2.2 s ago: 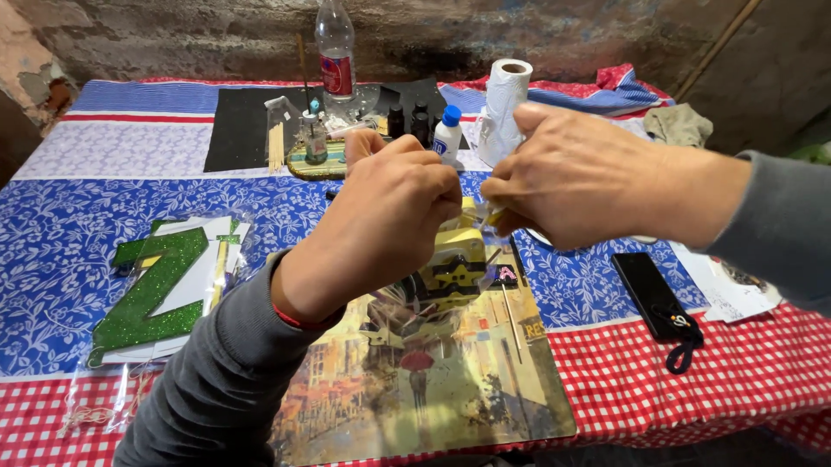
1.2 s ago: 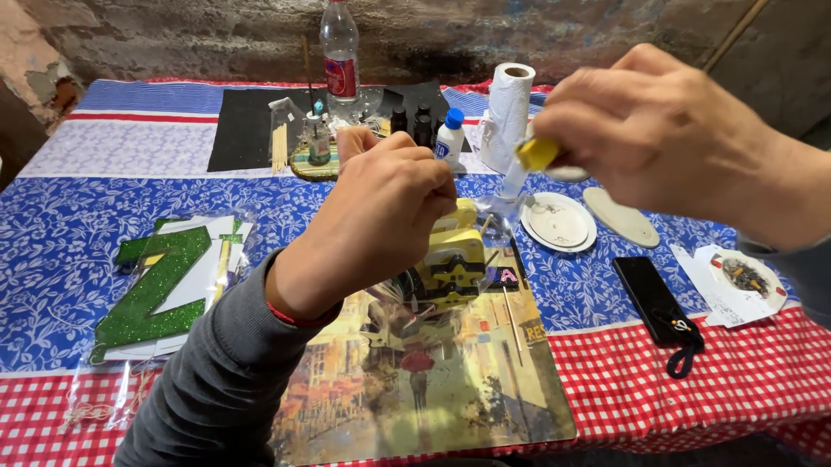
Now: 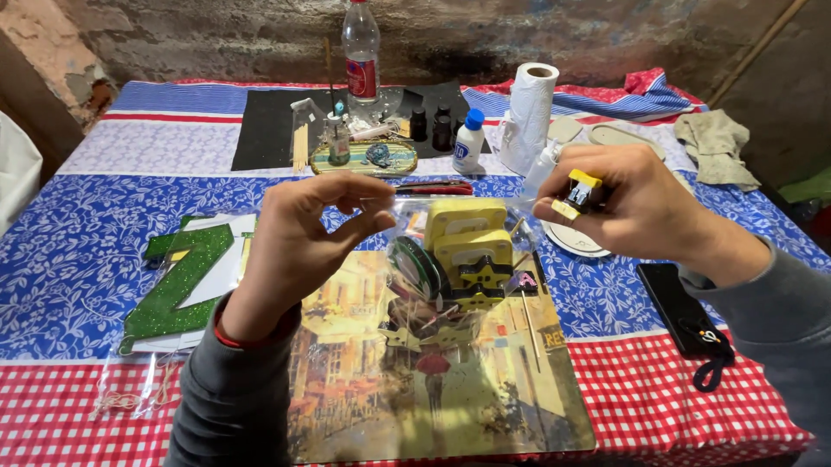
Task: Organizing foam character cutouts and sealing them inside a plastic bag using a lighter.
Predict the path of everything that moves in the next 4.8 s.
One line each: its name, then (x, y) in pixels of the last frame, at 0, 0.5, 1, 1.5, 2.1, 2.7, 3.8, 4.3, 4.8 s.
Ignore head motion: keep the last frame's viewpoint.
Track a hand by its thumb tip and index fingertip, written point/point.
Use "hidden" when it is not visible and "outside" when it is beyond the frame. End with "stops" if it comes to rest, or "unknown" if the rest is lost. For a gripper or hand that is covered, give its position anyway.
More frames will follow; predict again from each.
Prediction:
clear plastic bag of foam character cutouts: (453, 274) (453, 275) (450, 284) (453, 279) (449, 273) (457, 271) (454, 284) (462, 288) (467, 289)
yellow and black stapler: (580, 195) (531, 201) (468, 197) (497, 147) (538, 174) (579, 195) (572, 226) (583, 241) (591, 253)
left hand: (393, 222)/(388, 195) (405, 204)/(402, 191) (437, 208)/(436, 196) (416, 207)/(411, 174) (398, 205)/(392, 188) (391, 215)/(385, 200) (376, 222)/(363, 188) (383, 243)/(369, 202) (410, 252)/(391, 194)
right hand: (539, 218)/(545, 208) (543, 216)/(526, 217) (466, 208)/(465, 211) (474, 204)/(486, 140) (519, 206)/(503, 177) (562, 208)/(546, 197) (568, 220)/(540, 209) (582, 232)/(544, 212) (583, 242)/(550, 217)

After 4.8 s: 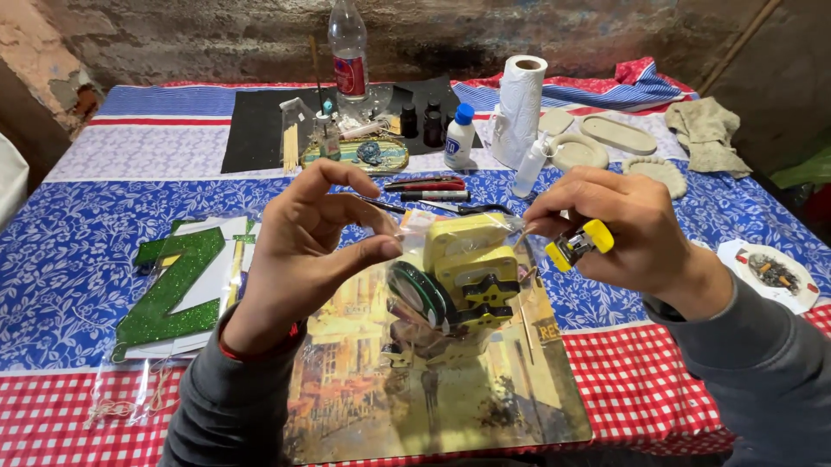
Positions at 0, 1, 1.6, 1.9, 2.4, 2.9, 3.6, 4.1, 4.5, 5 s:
clear plastic bag of foam character cutouts: (454, 285) (452, 286) (451, 281) (453, 284) (458, 283) (450, 292) (448, 295) (450, 295) (442, 297) (443, 294)
yellow and black stapler: (579, 245) (573, 247) (574, 243) (585, 224) (578, 178) (436, 203) (429, 215) (429, 214) (438, 207) (450, 198)
left hand: (395, 250)/(375, 192) (386, 232)/(360, 182) (389, 221)/(376, 213) (383, 222)/(378, 215) (403, 220)/(402, 210) (408, 223)/(407, 212) (406, 217)/(409, 210) (407, 219)/(410, 214) (407, 215)/(405, 212) (403, 217)/(401, 212)
right hand: (571, 235)/(537, 210) (567, 234)/(536, 211) (567, 230)/(531, 206) (573, 219)/(539, 206) (578, 225)/(554, 153) (454, 238)/(460, 185) (459, 236)/(459, 208) (459, 223)/(462, 208) (458, 208)/(459, 199) (471, 212)/(469, 173)

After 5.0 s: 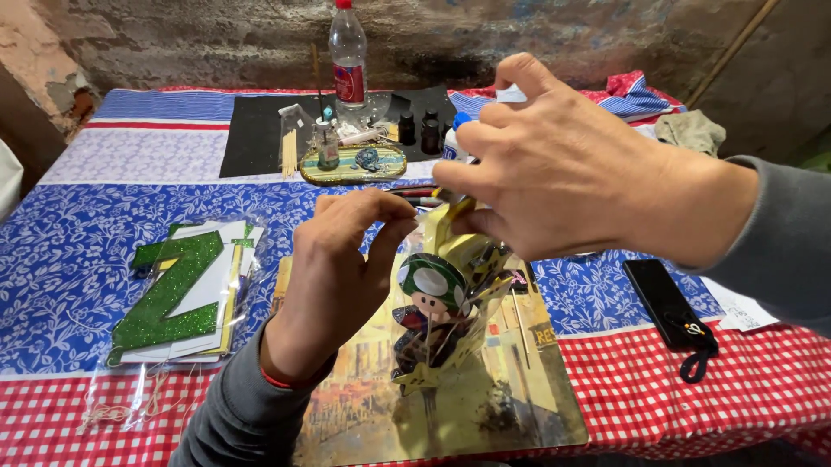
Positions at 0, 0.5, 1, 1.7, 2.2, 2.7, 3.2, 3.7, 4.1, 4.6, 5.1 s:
clear plastic bag of foam character cutouts: (448, 296) (448, 296) (447, 297) (372, 300) (372, 311) stops
yellow and black stapler: (454, 202) (456, 208) (458, 214) (464, 262) (446, 277) (449, 270) (449, 287) (453, 292) (483, 266) (451, 291) (438, 352)
left hand: (409, 220)/(408, 216) (408, 218)/(407, 216) (410, 222)/(409, 217) (275, 212)/(272, 211) (434, 294)/(440, 266) (432, 301)/(429, 268) (441, 299)/(440, 271) (445, 304)/(444, 270) (418, 290)/(424, 272) (441, 313)/(443, 278) (449, 327)/(436, 272)
right hand: (475, 216)/(474, 178) (460, 224)/(463, 206) (460, 276)/(461, 213) (472, 258)/(446, 260) (444, 291)/(428, 276) (462, 271)/(448, 261) (446, 309)/(439, 287) (451, 307)/(445, 283) (490, 268)/(482, 262) (458, 304)/(449, 285) (455, 303)/(422, 297)

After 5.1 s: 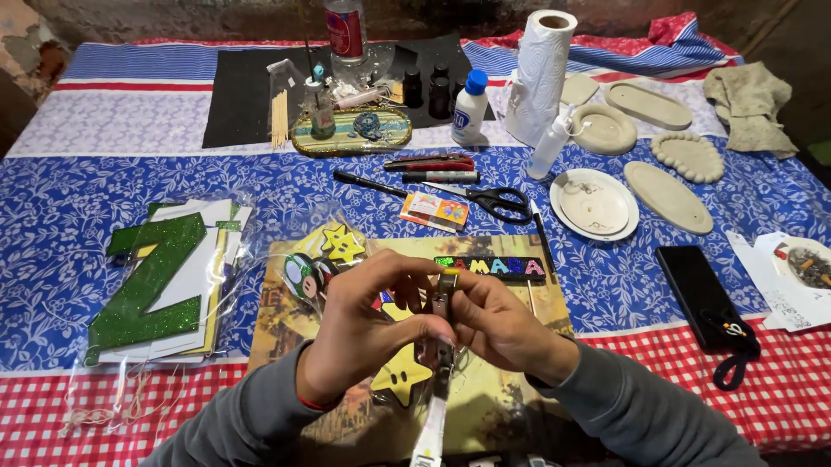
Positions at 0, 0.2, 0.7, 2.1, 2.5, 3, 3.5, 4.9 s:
yellow and black stapler: (440, 357) (446, 359) (450, 363) (447, 362) (437, 335) (457, 292) (440, 332) (482, 364)
left hand: (452, 333)/(438, 270) (454, 336)/(445, 281) (454, 326)/(435, 290) (455, 327)/(436, 296) (455, 319)/(439, 288) (434, 300)/(436, 269) (441, 305)/(455, 288) (455, 334)/(452, 316)
right hand: (461, 300)/(424, 289) (462, 293)/(413, 290) (454, 291)/(414, 303) (450, 297)/(414, 295) (454, 294)/(428, 285) (492, 302)/(476, 290) (514, 264)/(516, 260) (461, 396)/(455, 297)

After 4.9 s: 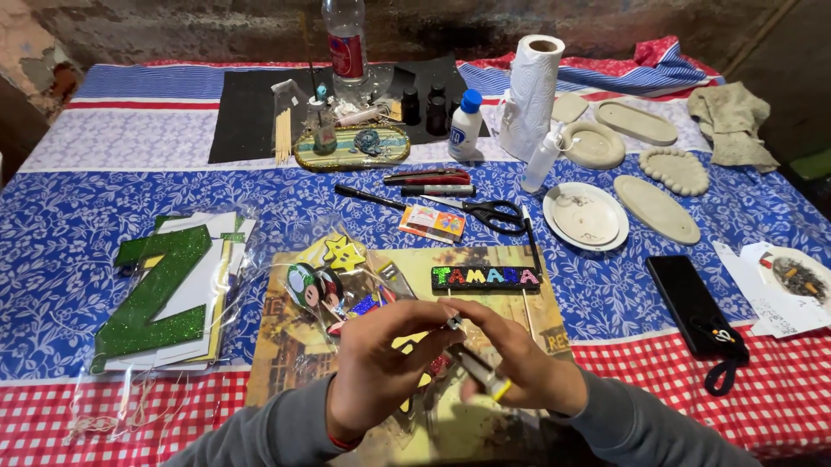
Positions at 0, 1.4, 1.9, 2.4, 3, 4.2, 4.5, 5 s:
yellow and black stapler: (475, 363) (507, 367) (524, 356) (514, 363) (507, 372) (506, 333) (501, 348) (516, 348)
left hand: (449, 335)/(446, 318) (425, 347)/(424, 312) (437, 349)/(438, 317) (460, 360)/(461, 313) (475, 350)/(472, 301) (256, 287)/(243, 283) (274, 265)/(265, 271) (268, 218)/(251, 208)
right hand: (456, 396)/(449, 301) (547, 331)/(491, 352) (563, 308)/(509, 344) (548, 305)/(504, 348) (530, 301)/(459, 323) (497, 331)/(523, 326) (493, 365)/(511, 327) (486, 295)/(495, 287)

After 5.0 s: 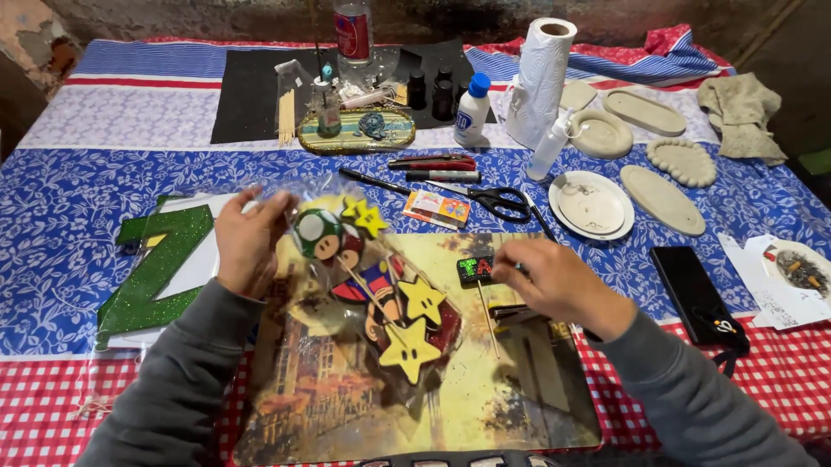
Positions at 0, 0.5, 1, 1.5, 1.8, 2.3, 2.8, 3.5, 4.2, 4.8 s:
clear plastic bag of foam character cutouts: (371, 283) (426, 263) (439, 270) (445, 285) (447, 293) (447, 284) (454, 281) (455, 292) (432, 298) (446, 297)
left hand: (278, 196)/(261, 186) (366, 222)/(345, 182) (360, 227)/(348, 198) (355, 246)/(344, 221) (352, 245)/(350, 219) (356, 230)/(353, 212) (363, 233)/(345, 192) (394, 261)/(384, 191) (360, 253)/(324, 219) (356, 247)/(321, 197)
right hand: (494, 274)/(503, 267) (533, 195)/(489, 125) (534, 231)/(536, 206) (551, 244)/(565, 231) (555, 275)/(565, 251) (553, 244)/(563, 240) (544, 237)/(553, 215) (563, 269)/(586, 244) (543, 268)/(523, 263) (552, 244)/(566, 225)

